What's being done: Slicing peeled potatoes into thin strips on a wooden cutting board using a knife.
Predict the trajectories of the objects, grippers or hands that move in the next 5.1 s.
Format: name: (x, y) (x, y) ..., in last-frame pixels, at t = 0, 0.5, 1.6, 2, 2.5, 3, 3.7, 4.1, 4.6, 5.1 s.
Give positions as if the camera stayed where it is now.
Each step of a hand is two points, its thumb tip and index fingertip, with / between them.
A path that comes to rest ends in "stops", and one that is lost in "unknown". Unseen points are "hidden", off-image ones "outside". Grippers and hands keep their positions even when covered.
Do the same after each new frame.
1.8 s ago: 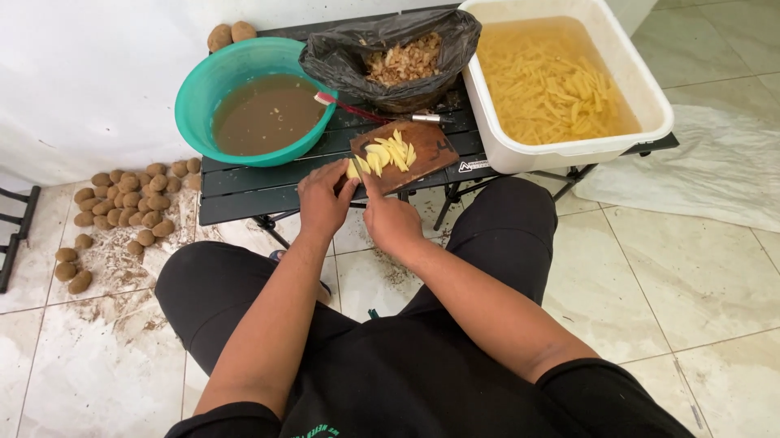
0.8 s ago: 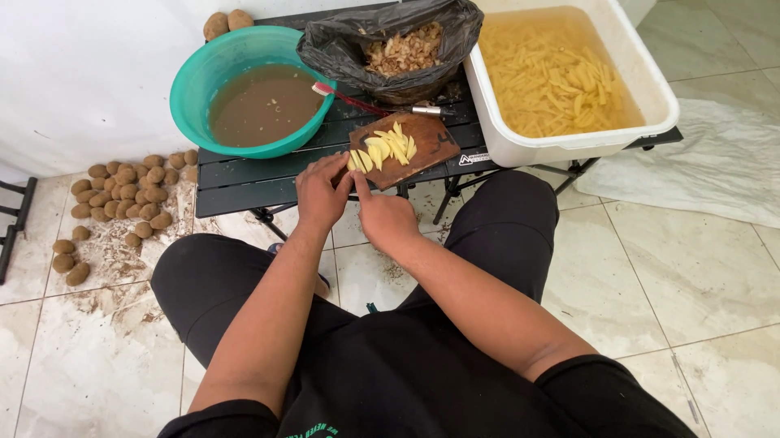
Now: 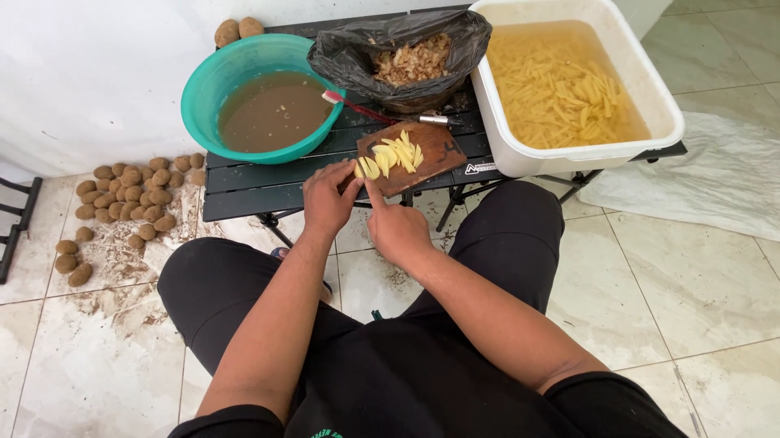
orange-handled knife: (368, 180) (364, 179) (374, 183) (373, 183) (369, 183) (367, 181) (387, 175) (411, 167) (419, 164) (384, 191)
flat potato slice: hidden hidden hidden hidden hidden hidden hidden hidden (378, 141) (354, 171)
left hand: (361, 180)/(356, 162) (358, 181)/(354, 165) (358, 180)/(354, 160) (358, 180)/(352, 163) (359, 180)/(354, 165) (360, 181)/(355, 169) (367, 179)/(364, 166) (379, 158)/(378, 143) (377, 147)/(376, 143) (342, 174)/(346, 166)
right hand: (377, 211)/(373, 178) (371, 214)/(368, 178) (386, 209)/(377, 177) (383, 213)/(376, 182) (378, 214)/(372, 180) (374, 212)/(370, 178) (398, 202)/(389, 168) (416, 193)/(413, 157) (423, 185)/(423, 151) (394, 214)/(384, 182)

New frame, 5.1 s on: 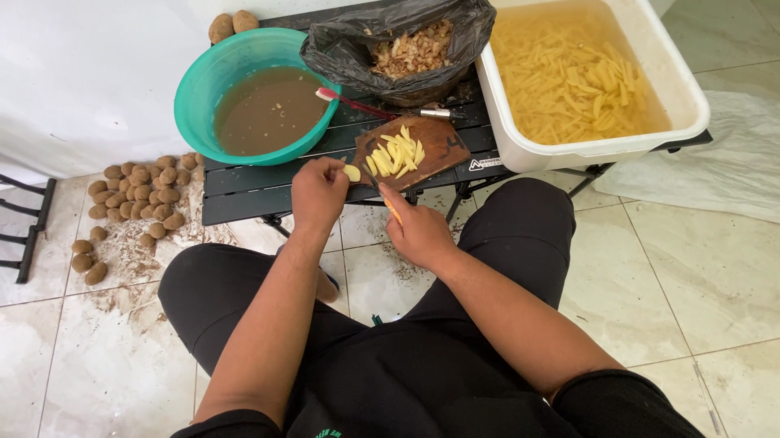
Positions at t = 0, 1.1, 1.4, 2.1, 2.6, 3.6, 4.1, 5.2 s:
orange-handled knife: (381, 192) (384, 178) (379, 181) (375, 180) (381, 181) (375, 182) (381, 181) (366, 175)
left hand: (338, 177)/(342, 168) (366, 184)/(360, 166) (369, 181)/(364, 163) (368, 184)/(366, 165) (370, 183)/(361, 164) (369, 184)/(367, 165) (364, 182)/(360, 164) (361, 185)/(360, 168)
right hand: (393, 216)/(381, 184) (395, 209)/(390, 177) (391, 216)/(385, 182) (382, 210)/(378, 177) (391, 217)/(388, 179) (381, 215)/(376, 179) (389, 215)/(386, 178) (374, 204)/(371, 170)

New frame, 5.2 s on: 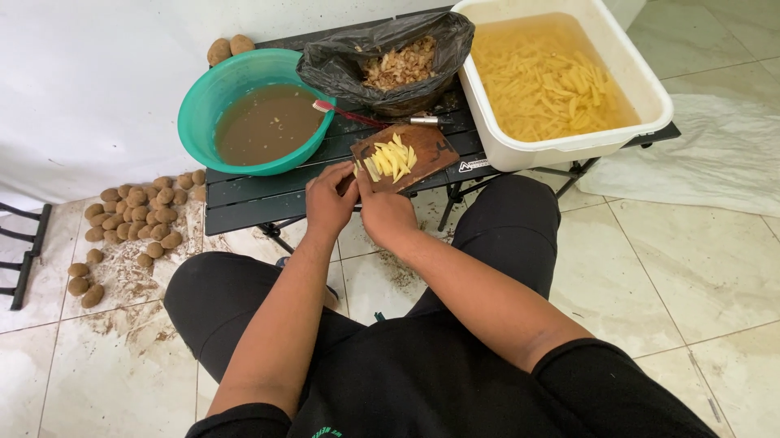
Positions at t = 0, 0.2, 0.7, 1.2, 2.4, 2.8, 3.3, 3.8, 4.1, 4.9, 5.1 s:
wooden cutting board: (405, 158) (405, 158) (405, 158) (405, 158) (401, 160) (396, 165) (393, 166) (389, 175) (389, 162) (528, 78) (534, 78)
orange-handled knife: (361, 174) (367, 179) (369, 182) (365, 186) (407, 173) (440, 150) (445, 142) (444, 138) (456, 127) (574, 94) (549, 113)
pile of potato strips: (392, 158) (392, 158) (392, 158) (392, 158) (386, 161) (384, 166) (380, 170) (379, 178) (381, 167) (523, 81) (537, 80)
left hand: (357, 183)/(356, 167) (358, 182)/(354, 167) (353, 178)/(349, 166) (356, 180)/(352, 166) (357, 194)/(350, 170) (347, 197)/(349, 173) (339, 203)/(332, 178) (347, 219)/(332, 201) (350, 214)/(340, 204) (494, 118)/(476, 104) (504, 123)/(489, 106)
right hand: (369, 201)/(365, 169) (376, 212)/(372, 176) (378, 214)/(375, 182) (375, 221)/(369, 186) (416, 203)/(410, 169) (454, 163)/(450, 152) (456, 154)/(455, 149) (456, 151)/(449, 144) (480, 145)/(461, 138) (594, 140)/(590, 103) (577, 152)/(563, 119)

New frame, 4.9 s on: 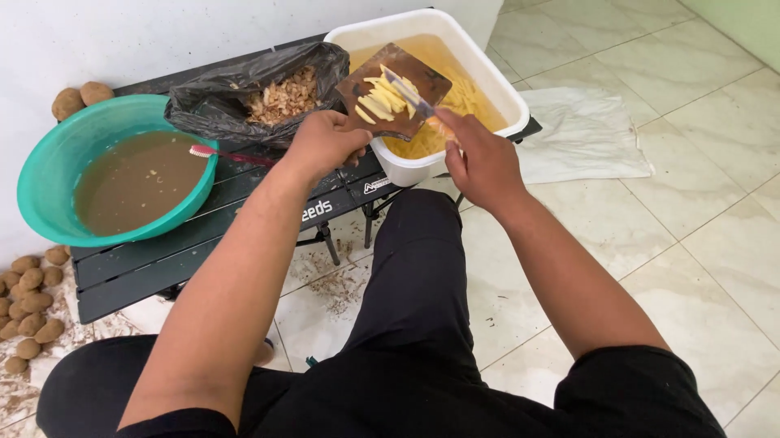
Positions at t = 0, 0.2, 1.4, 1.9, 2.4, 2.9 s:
wooden cutting board: (394, 92) (400, 90) (383, 86) (328, 158) (296, 223) (274, 211)
orange-handled knife: (420, 106) (406, 126) (487, 88) (498, 141) (508, 141) (280, 171)
pile of potato strips: (389, 96) (398, 94) (456, 89) stops
left hand: (366, 138)/(350, 126) (378, 140)/(364, 125) (357, 139)/(338, 126) (289, 223)/(289, 204) (254, 290)/(252, 268) (229, 256)/(220, 233)
right hand: (451, 143)/(436, 112) (441, 156)/(420, 130) (504, 116)/(498, 88) (530, 161)/(512, 141) (526, 174)/(517, 147) (308, 190)/(295, 179)

